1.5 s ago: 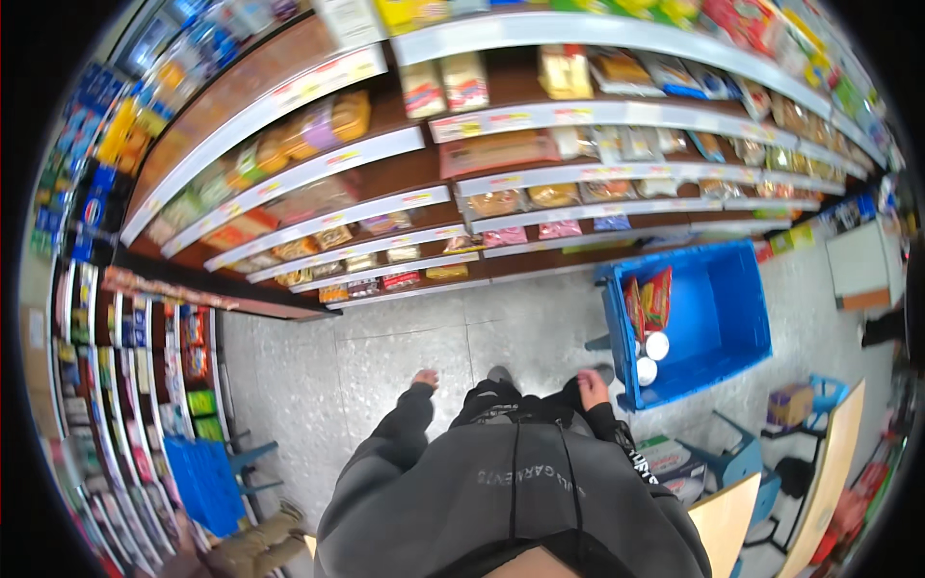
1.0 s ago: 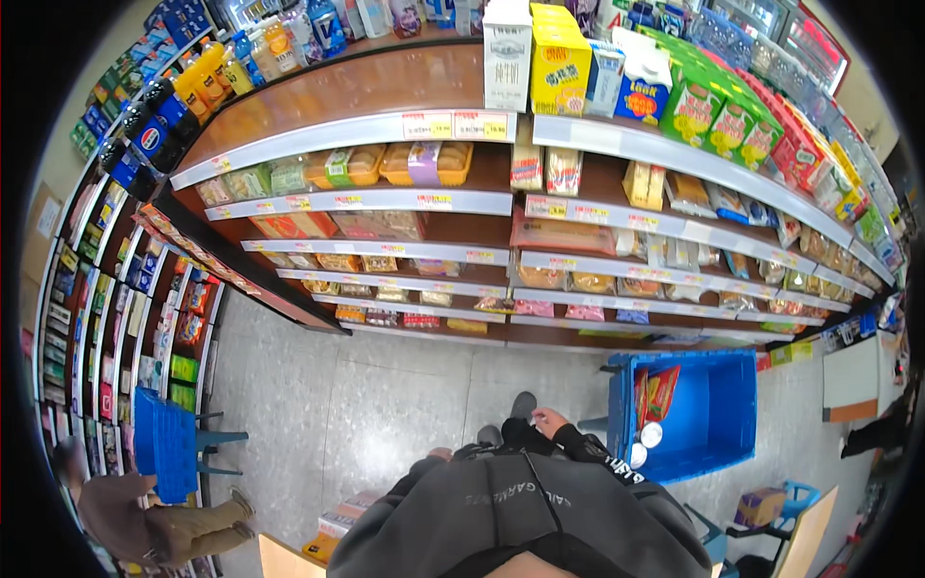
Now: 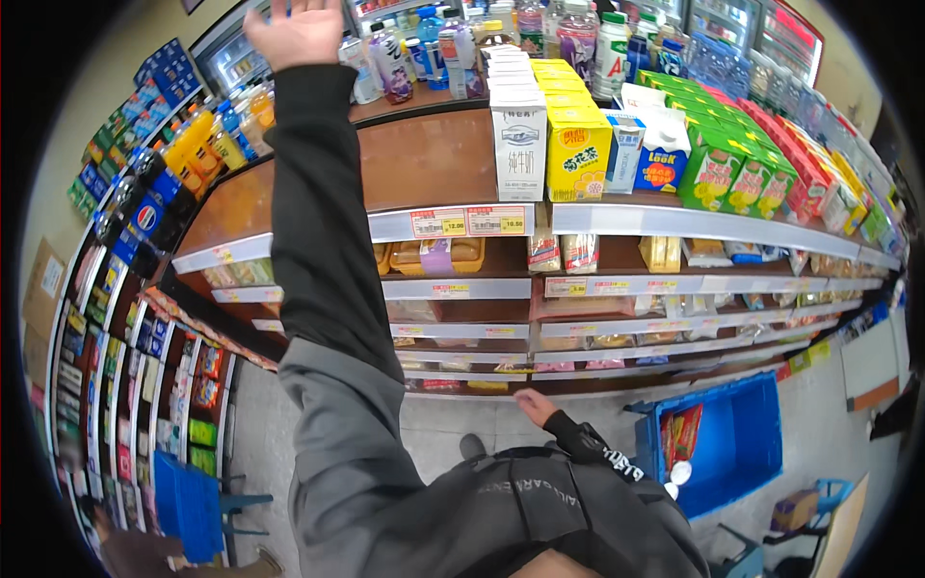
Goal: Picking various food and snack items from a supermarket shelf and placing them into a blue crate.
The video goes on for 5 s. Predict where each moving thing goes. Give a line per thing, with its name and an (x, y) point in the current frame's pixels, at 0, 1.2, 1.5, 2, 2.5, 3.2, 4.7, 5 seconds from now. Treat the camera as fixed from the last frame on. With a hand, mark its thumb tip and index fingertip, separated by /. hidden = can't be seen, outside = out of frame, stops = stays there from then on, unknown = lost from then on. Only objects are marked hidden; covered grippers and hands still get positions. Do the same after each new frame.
pair of white milk cartons: (519, 143) (527, 146) (516, 201) (512, 224) (497, 240) (468, 245) (762, 462) (757, 472)
left hand: (266, 12)/outside (540, 192)/(494, 90) (526, 233)/(462, 112) unknown
right hand: (524, 404)/(520, 396) (540, 207)/(580, 111) (497, 207)/(537, 109) (469, 231)/(518, 137) (456, 254)/(505, 152) (467, 193)/(450, 160) (803, 448)/(796, 407) (734, 472)/(790, 467)

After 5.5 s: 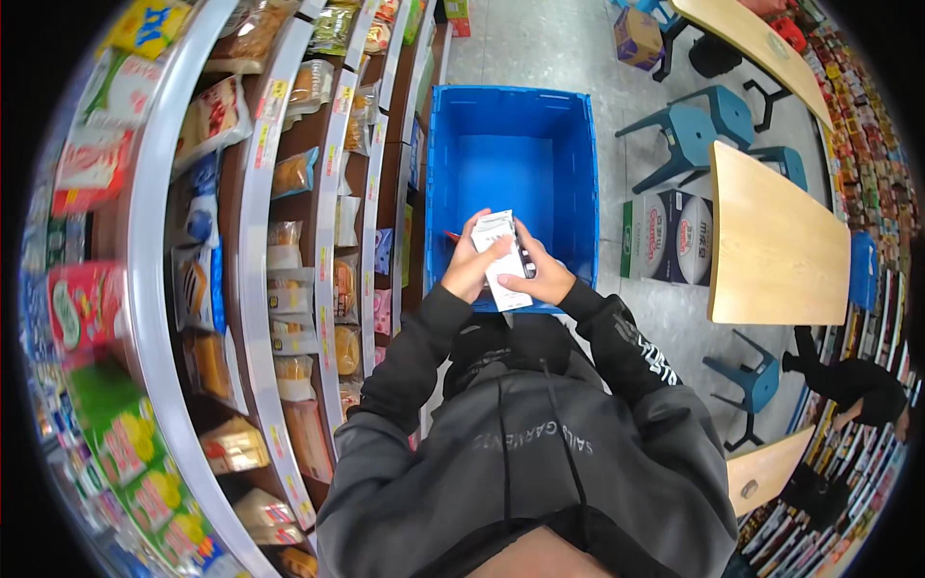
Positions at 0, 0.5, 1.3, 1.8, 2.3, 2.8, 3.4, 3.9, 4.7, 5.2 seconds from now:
pair of white milk cartons: (503, 260) (505, 223) (504, 166) (482, 176) (482, 203) (470, 222) (481, 219) (466, 210) stops
left hand: (508, 239)/(495, 211) (496, 198)/(498, 191) (472, 151)/(488, 150) (464, 168)/(469, 165) (464, 190)/(467, 195) (456, 210)/(457, 221) (471, 201)/(467, 218) (445, 196)/(451, 209) (415, 484)/(402, 458) outside
right hand: (505, 280)/(522, 210) (523, 221)/(515, 201) (522, 163)/(506, 157) (491, 178)/(485, 170) (482, 207)/(481, 197) (483, 205)/(469, 218) (497, 204)/(496, 220) (484, 193)/(477, 198) (426, 454)/(421, 452) outside

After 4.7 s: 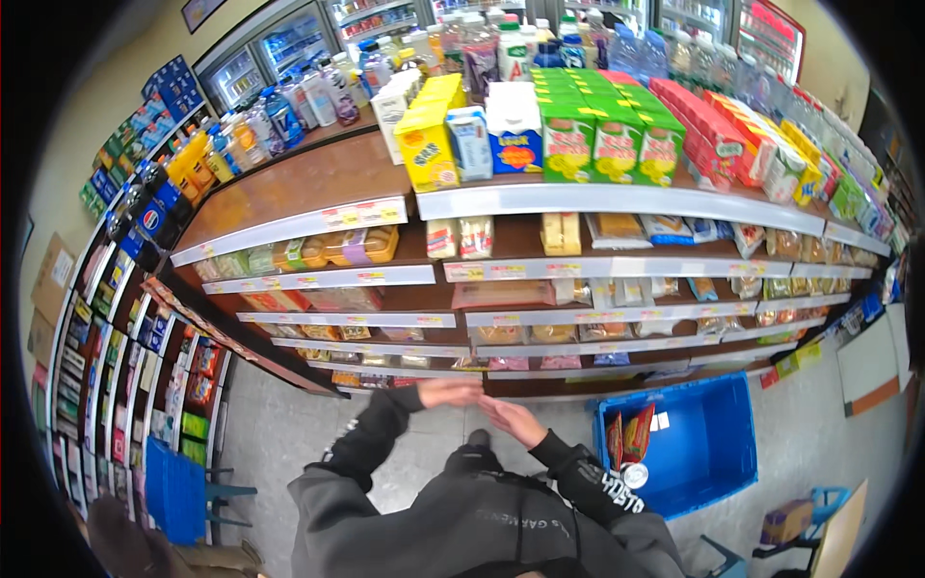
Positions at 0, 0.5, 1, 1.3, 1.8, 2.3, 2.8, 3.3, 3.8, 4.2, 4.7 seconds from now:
pair of white milk cartons: (393, 121) (393, 121) (433, 122) (421, 123) (351, 149) (353, 148) (292, 174) (314, 211) (461, 347) (716, 427) (779, 395)
left hand: (466, 390)/(479, 378) (389, 132)/(378, 103) (457, 125)/(418, 94) (433, 104)/(429, 90) (359, 135)/(362, 114) (315, 134)/(357, 113) (263, 210)/(301, 152) (276, 241)/(323, 173) (385, 365)/(450, 240) (657, 424)/(717, 328) (763, 370)/(786, 360)
right hand: (497, 403)/(483, 397) (446, 76)/(430, 80) (408, 70)/(440, 91) (389, 73)/(422, 86) (348, 100)/(340, 116) (371, 120)/(355, 123) (307, 170)/(317, 120) (333, 219)/(365, 150) (526, 374)/(550, 268) (731, 461)/(771, 393) (777, 417)/(788, 399)

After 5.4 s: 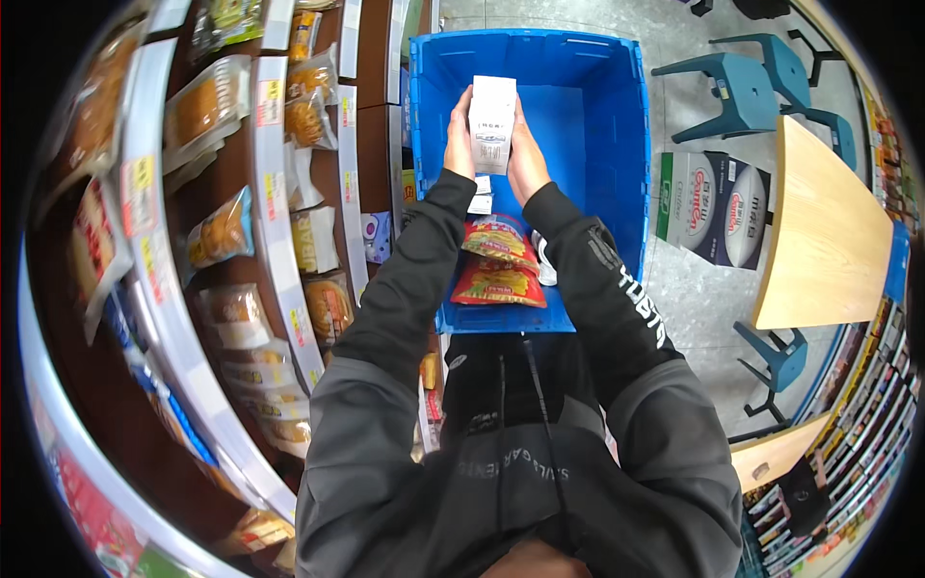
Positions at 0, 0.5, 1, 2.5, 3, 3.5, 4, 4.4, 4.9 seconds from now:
pair of white milk cartons: (491, 124) (482, 122) (474, 142) (470, 157) stops
left hand: (453, 106)/(470, 84) (458, 105)/(465, 96) (465, 144)/(456, 131) (496, 306)/(492, 294) (485, 391)/(480, 380) (425, 546)/(405, 540) outside (238, 566)/(217, 564) outside
right hand: (520, 111)/(508, 95) (499, 116)/(493, 107) (484, 154)/(484, 131) (535, 164)/(532, 156) (560, 246)/(553, 218) (450, 480)/(433, 480) (421, 515)/(411, 516) (402, 510)/(391, 511) (399, 577)/outside

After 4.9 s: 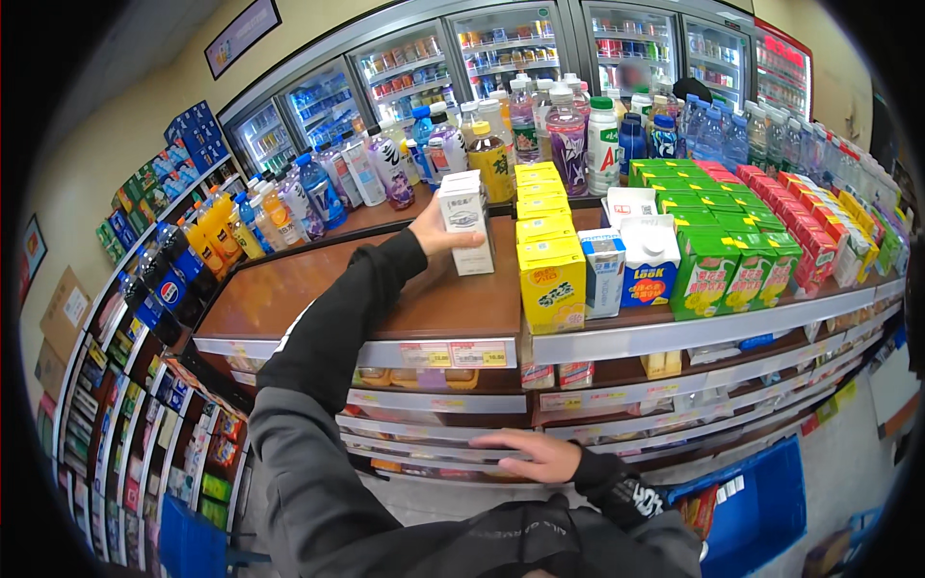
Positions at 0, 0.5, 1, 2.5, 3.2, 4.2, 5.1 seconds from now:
pair of white milk cartons: (467, 221) (414, 259) (422, 255) outside (837, 534) (724, 519) (708, 520)
left hand: (479, 240)/(471, 189) (438, 282)/(439, 229) (386, 220)/(433, 206) outside/(775, 532) (837, 501)/(862, 476) (717, 503)/(712, 518) (693, 520)/(691, 510)
right hand: (504, 464)/(479, 440) (471, 222)/(478, 209) (461, 208)/(438, 212) outside/(811, 552) unknown

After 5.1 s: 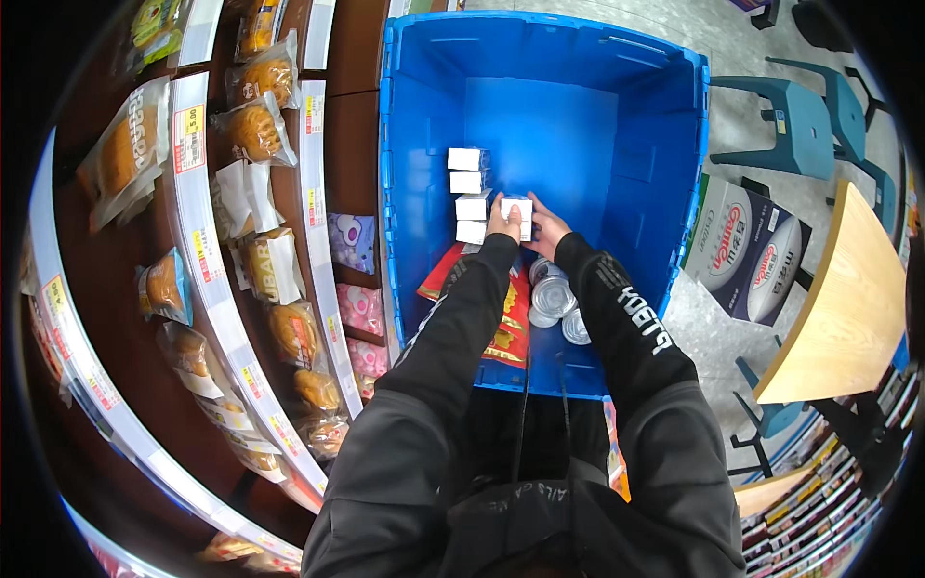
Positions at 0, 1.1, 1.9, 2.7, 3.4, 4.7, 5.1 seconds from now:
pair of white milk cartons: (516, 218) (483, 236) (483, 236) (483, 236) (483, 236) hidden hidden
left hand: (516, 203)/(500, 190) (464, 158)/(460, 132) (508, 182)/(503, 176) (555, 212)/(553, 194) (491, 434)/(490, 427) outside outside
right hand: (529, 211)/(527, 192) (504, 198)/(510, 189) (527, 200)/(519, 199) (637, 298)/(615, 280) (501, 394)/(496, 385) outside outside

